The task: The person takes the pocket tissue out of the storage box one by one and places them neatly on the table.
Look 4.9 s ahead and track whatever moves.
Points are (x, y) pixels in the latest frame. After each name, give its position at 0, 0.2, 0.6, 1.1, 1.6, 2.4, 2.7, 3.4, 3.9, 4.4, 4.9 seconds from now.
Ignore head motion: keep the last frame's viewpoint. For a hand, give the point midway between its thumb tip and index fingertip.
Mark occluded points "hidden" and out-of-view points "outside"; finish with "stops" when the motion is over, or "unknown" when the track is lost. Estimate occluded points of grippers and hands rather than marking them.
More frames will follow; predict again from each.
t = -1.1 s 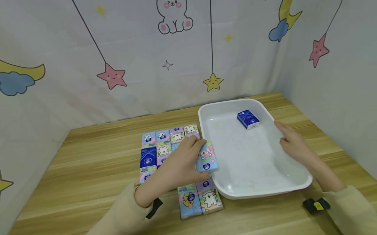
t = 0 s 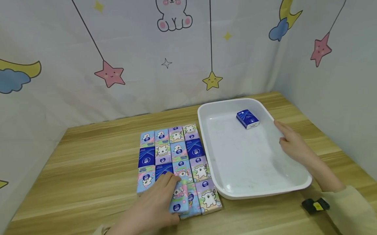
pastel cartoon pocket tissue pack: (179, 198) (175, 201) (171, 203) stops
left hand: (177, 195) (174, 197) (171, 201) (166, 203) (167, 204) (174, 203) (175, 203) (184, 186) (196, 161) (210, 128) (226, 108)

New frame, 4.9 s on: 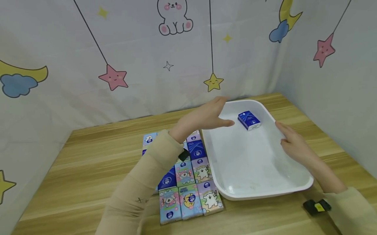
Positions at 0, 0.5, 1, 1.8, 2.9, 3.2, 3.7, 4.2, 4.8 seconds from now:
dark blue pocket tissue pack: (249, 120) (249, 120) (249, 120) (251, 120) (260, 116) (269, 113) (276, 93) (222, 108) (162, 183)
left hand: (226, 109) (242, 101) (248, 113) (243, 120) (252, 118) (261, 114) (267, 95) (216, 109) (161, 181)

